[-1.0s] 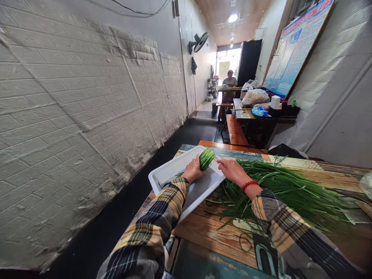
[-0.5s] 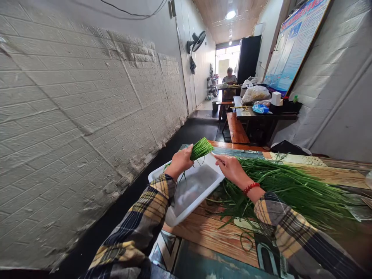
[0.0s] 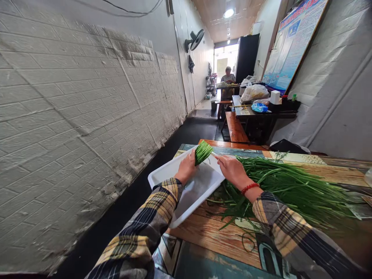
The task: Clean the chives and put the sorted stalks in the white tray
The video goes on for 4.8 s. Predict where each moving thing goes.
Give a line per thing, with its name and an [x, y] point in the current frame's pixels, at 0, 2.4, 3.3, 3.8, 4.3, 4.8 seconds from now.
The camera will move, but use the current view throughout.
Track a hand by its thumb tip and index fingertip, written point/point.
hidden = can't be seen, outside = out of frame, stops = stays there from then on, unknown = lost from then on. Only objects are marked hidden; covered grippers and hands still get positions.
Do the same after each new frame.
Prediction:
wooden skewer: hidden hidden outside [325, 253] [332, 259] [303, 234]
left hand: [198, 166]/[195, 150] [297, 219]/[302, 221] [301, 221]/[303, 222] [329, 257]/[311, 257] outside [309, 228]/[297, 231]
right hand: [219, 163]/[215, 159] outside outside [316, 229]/[314, 231] [350, 224]/[350, 218] outside

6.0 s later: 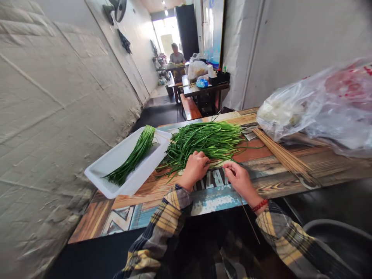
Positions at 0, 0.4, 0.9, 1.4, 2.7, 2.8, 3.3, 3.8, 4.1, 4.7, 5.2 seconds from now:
wooden skewer: [243, 205] [239, 181] [225, 176] [224, 176] [225, 176] [225, 176] [224, 177] [225, 178] [229, 189] [234, 200] [236, 203]
a few chive stalks: [198, 165] [198, 160] [197, 160] [196, 158] [197, 158] [197, 158] [197, 159] [198, 161] [205, 167] [208, 172] [211, 169]
left hand: [208, 166]/[209, 166] [209, 155]/[207, 158] [205, 154]/[206, 157] [206, 154]/[206, 157] [205, 155]/[206, 157] [205, 155]/[205, 157] [204, 155]/[205, 159] [206, 157]/[206, 160] [214, 163]/[215, 166] [218, 167]/[217, 173] [213, 161]/[216, 160]
right hand: [225, 170]/[222, 169] [222, 157]/[217, 154] [212, 161]/[207, 160] [210, 161]/[207, 158] [211, 162]/[205, 157] [211, 161]/[205, 157] [210, 161]/[205, 157] [211, 161]/[208, 161] [217, 168]/[217, 169] [220, 174]/[220, 176] [222, 170]/[222, 173]

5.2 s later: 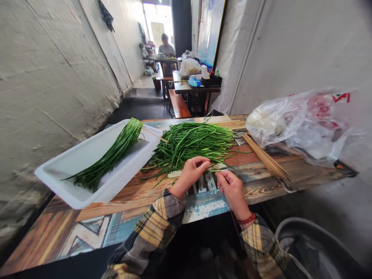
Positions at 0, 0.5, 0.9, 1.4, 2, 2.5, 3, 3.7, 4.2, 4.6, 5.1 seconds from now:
left hand: [209, 164]/[210, 163] [208, 159]/[212, 157] [209, 161]/[209, 160] [202, 162]/[210, 155] [205, 162]/[210, 160] [209, 163]/[212, 164] [190, 143]/[191, 140] [217, 168]/[218, 169] stops
right hand: [217, 174]/[216, 177] [223, 172]/[220, 175] [221, 172]/[219, 175] [222, 172]/[220, 175] [221, 172]/[218, 176] [221, 173]/[219, 176] [221, 172]/[218, 175] [221, 176]/[219, 176] [222, 176]/[219, 170] stops

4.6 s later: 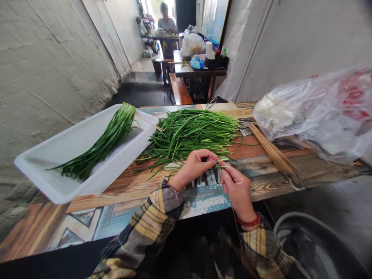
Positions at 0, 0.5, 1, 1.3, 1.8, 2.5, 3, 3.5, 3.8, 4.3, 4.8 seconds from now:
wooden skewer: [231, 204] [232, 204] [232, 205] [233, 208] [233, 209] [228, 208] [231, 207] [233, 205] [234, 206] [237, 211] [237, 208]
left hand: [218, 162]/[218, 162] [218, 161]/[219, 163] [218, 161]/[219, 165] [218, 162]/[219, 167] [220, 166]/[223, 167] [216, 166]/[216, 173] [214, 166]/[214, 172] [216, 168]/[217, 175] [219, 171]/[218, 178] [210, 151]/[214, 152] [214, 155]/[214, 157]
right hand: [222, 172]/[219, 163] [223, 171]/[219, 162] [223, 172]/[221, 161] [223, 171]/[223, 160] [224, 171]/[226, 165] [222, 165]/[222, 164] [247, 159]/[241, 158] [221, 171]/[221, 164] [223, 171]/[222, 171] stops

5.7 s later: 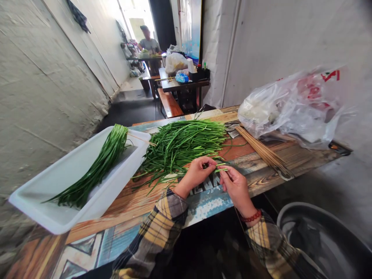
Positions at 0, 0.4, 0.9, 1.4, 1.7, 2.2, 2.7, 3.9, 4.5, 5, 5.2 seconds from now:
left hand: [216, 166]/[217, 168] [215, 166]/[217, 166] [215, 166]/[217, 167] [215, 166]/[216, 167] [216, 167]/[217, 169] [217, 168]/[219, 172] [204, 156]/[208, 155] [201, 164]/[210, 163] [217, 171]/[219, 173] [213, 163]/[215, 163] [215, 164]/[216, 166]
right hand: [221, 171]/[217, 168] [221, 172]/[217, 167] [221, 172]/[217, 168] [221, 171]/[221, 161] [221, 172]/[221, 161] [222, 171]/[222, 168] [226, 169]/[221, 169] stops

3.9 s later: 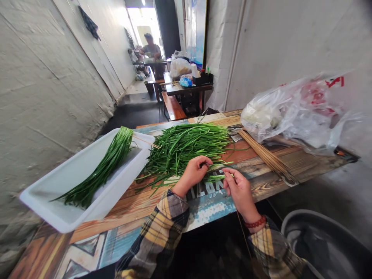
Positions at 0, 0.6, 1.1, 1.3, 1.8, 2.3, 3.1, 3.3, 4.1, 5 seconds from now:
left hand: [204, 167]/[212, 167] [220, 175]/[222, 177] [215, 167]/[218, 167] [218, 168]/[219, 170] [219, 171]/[223, 171] [220, 171]/[222, 172] [219, 172]/[222, 172] [220, 172]/[223, 173] [224, 174]/[225, 179] [221, 170]/[220, 177]
right hand: [226, 173]/[223, 171] [227, 174]/[224, 172] [224, 175]/[223, 172] [224, 176]/[222, 173] [225, 175]/[223, 173] [225, 175]/[222, 173] [225, 175]/[225, 167] [225, 175]/[226, 168] [229, 173]/[226, 169] [222, 178]/[218, 182]

